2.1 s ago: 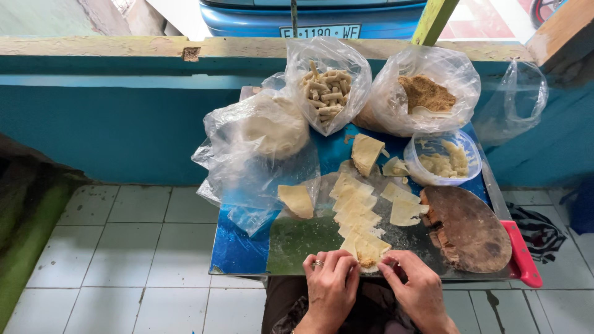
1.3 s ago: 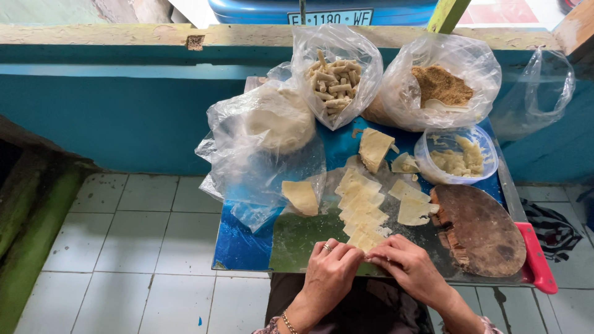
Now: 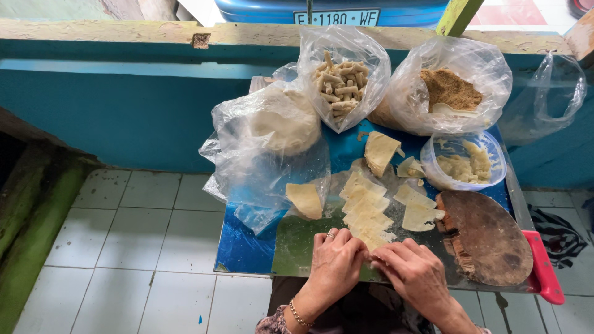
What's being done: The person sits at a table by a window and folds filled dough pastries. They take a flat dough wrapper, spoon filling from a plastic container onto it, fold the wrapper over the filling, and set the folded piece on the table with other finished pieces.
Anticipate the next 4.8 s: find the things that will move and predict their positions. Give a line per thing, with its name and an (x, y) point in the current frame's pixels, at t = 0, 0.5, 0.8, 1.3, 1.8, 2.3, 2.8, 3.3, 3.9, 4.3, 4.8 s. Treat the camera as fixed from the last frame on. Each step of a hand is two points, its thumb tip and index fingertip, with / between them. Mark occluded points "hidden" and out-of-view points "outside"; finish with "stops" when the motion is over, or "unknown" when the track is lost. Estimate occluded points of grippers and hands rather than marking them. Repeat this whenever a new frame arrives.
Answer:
white plastic spoon: (452, 110) (452, 110) (452, 110) (452, 110) (452, 110) (452, 110) (452, 110) (436, 109) (458, 92) (471, 99) (414, 215)
thin dough wrapper: (370, 254) (375, 247) (372, 246) (372, 240) (365, 233) (370, 124) hidden hidden hidden hidden hidden
left hand: (365, 253)/(362, 254) (366, 252)/(365, 252) (367, 254)/(367, 251) (365, 246)/(365, 243) (361, 235)/(358, 234) (355, 245)/(349, 247) (357, 246)/(348, 246) (360, 247)/(352, 247) (361, 245)/(355, 246) (361, 247)/(355, 248) (360, 252)/(358, 248)
right hand: (376, 264)/(379, 254) (377, 256)/(380, 245) (379, 250)/(379, 243) (378, 245)/(377, 236) (373, 244)/(372, 227) (380, 139)/(374, 133) (433, 84)/(440, 92) (424, 96)/(434, 96) (467, 74)/(470, 78) (484, 83)/(485, 87) (429, 213)/(423, 209)

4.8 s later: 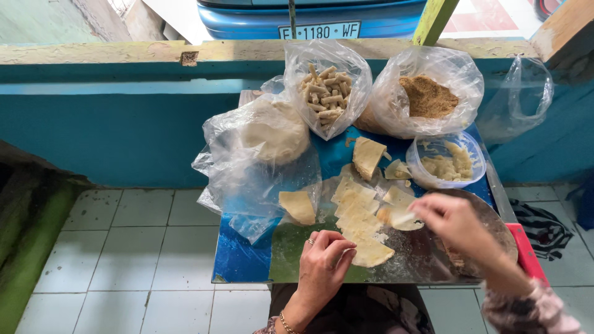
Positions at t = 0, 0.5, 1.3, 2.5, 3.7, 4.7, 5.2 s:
white plastic spoon: (405, 216) (383, 246) (383, 248) (381, 249) (445, 151) (429, 98) (429, 98)
left hand: (353, 253)/(351, 249) (362, 263)/(363, 255) (368, 259)/(360, 243) (359, 260)/(358, 241) (366, 258)/(362, 252) (358, 259)/(352, 253) (354, 258)/(358, 253)
right hand: (417, 211)/(411, 208) (398, 253)/(392, 238) (408, 256)/(395, 239) (406, 262)/(395, 241) (467, 155)/(463, 154) (382, 256)/(385, 247) (374, 270)/(371, 248)

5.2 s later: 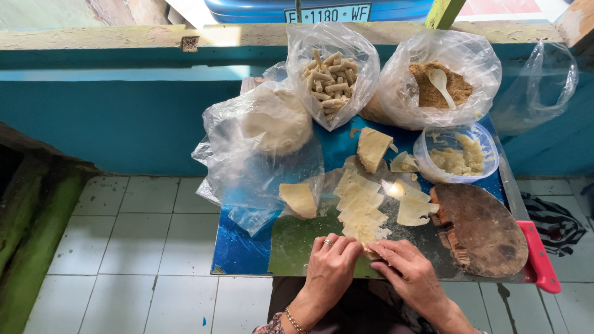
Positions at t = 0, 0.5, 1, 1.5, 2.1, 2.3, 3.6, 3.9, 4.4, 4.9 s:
white plastic spoon: (442, 86) (442, 86) (442, 86) (442, 86) (442, 86) (442, 86) (442, 86) (442, 86) (442, 86) (431, 79)
thin dough wrapper: (368, 249) (359, 253) (360, 247) (360, 252) (360, 248) (362, 250) (361, 250) (360, 246) (358, 188) hidden
left hand: (354, 254)/(358, 249) (357, 265)/(353, 263) (354, 250)/(349, 248) (359, 262)/(355, 263) (361, 257)/(356, 256) (359, 252)/(355, 254) (350, 256)/(354, 252) (354, 253)/(354, 246) (338, 233)/(334, 242) (348, 241)/(337, 247)
right hand: (374, 267)/(371, 244) (366, 263)/(366, 256) (363, 266)/(364, 252) (366, 262)/(370, 258) (365, 256)/(369, 252) (366, 265)/(370, 252) (376, 256)/(368, 240) (369, 258)/(365, 242) (364, 197)/(360, 184) (418, 77)/(442, 90)

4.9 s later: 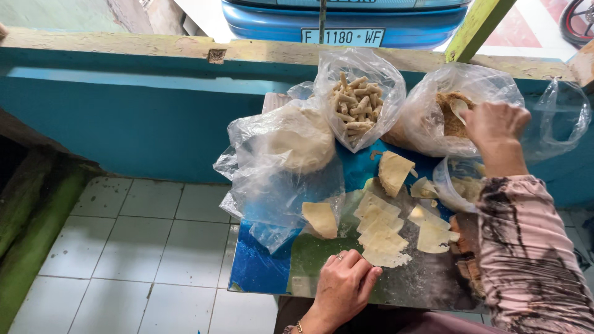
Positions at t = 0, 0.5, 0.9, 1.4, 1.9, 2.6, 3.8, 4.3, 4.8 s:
white plastic spoon: (460, 110) (454, 122) (474, 139) (404, 249) (401, 252) (463, 197) (460, 137) stops
torn dough wrapper scrap: (424, 217) (424, 217) (424, 217) (424, 217) (424, 217) (424, 217) (434, 210) (414, 269) (408, 253)
left hand: (380, 270)/(368, 276) (381, 272)/(370, 278) (377, 267)/(373, 269) (382, 269)/(386, 254) (383, 270)/(388, 258) (379, 272)/(383, 255) (371, 260)/(368, 257) (418, 273)/(414, 261) (416, 255)/(407, 250)
right hand: (451, 108)/(475, 123) (461, 107)/(465, 122) (490, 143)/(483, 144) (425, 255)/(423, 247) (432, 266)/(423, 250) (490, 204)/(479, 204) (437, 206)/(444, 203) (419, 273)/(419, 257) (420, 320)/(417, 313)

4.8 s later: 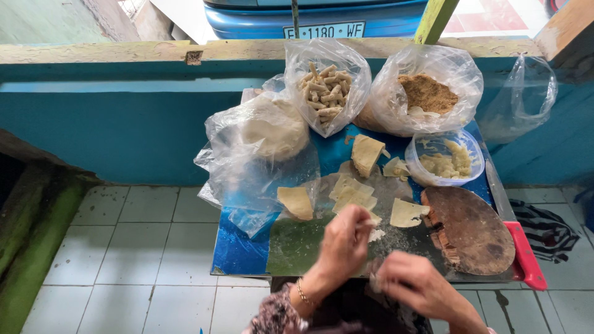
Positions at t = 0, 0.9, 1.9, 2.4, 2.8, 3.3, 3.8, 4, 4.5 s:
thin dough wrapper with ragged edge: (373, 233) (373, 233) (373, 233) (373, 233) (361, 230) (360, 231) (360, 231) (360, 232) (365, 231)
torn dough wrapper scrap: (370, 220) (416, 182) stops
left hand: (375, 220)/(367, 216) (415, 183)/(419, 170) (336, 235)/(331, 233) (338, 235)/(333, 233) (338, 233)/(333, 231) (342, 234)/(337, 231) (341, 233)/(335, 230) (341, 233)/(335, 230) (351, 231)/(347, 230)
right hand: (387, 283)/(385, 277) (397, 233)/(399, 227) (375, 224)/(374, 217) (388, 226)/(386, 218) (378, 225)/(377, 219) (372, 229)/(378, 227) (374, 234)/(378, 229) (373, 233)/(378, 226) (369, 233)/(375, 220)

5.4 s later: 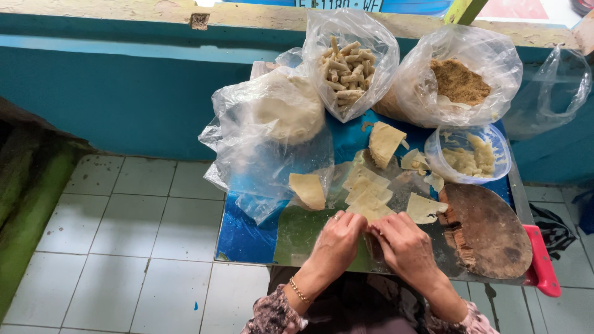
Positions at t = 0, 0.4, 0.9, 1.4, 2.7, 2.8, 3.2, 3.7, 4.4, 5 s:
thin dough wrapper with ragged edge: (368, 225) (362, 239) (366, 240) (367, 239) (363, 228) (363, 226) (364, 228) (370, 241) (367, 241) (359, 239)
left hand: (357, 231)/(361, 228) (355, 248)/(355, 247) (364, 248)/(363, 246) (364, 252)/(364, 249) (357, 237)/(356, 230) (358, 234)/(358, 229) (359, 231)/(356, 230) (370, 243)/(369, 233) (363, 242)/(362, 233) (356, 240)/(353, 226)
right hand: (377, 235)/(375, 229) (365, 250)/(369, 242) (371, 255)/(373, 240) (375, 245)/(378, 237) (371, 238)/(373, 228) (372, 234)/(373, 224) (370, 235)/(371, 224) (375, 249)/(371, 236) (393, 227)/(389, 223) (464, 184)/(465, 175)

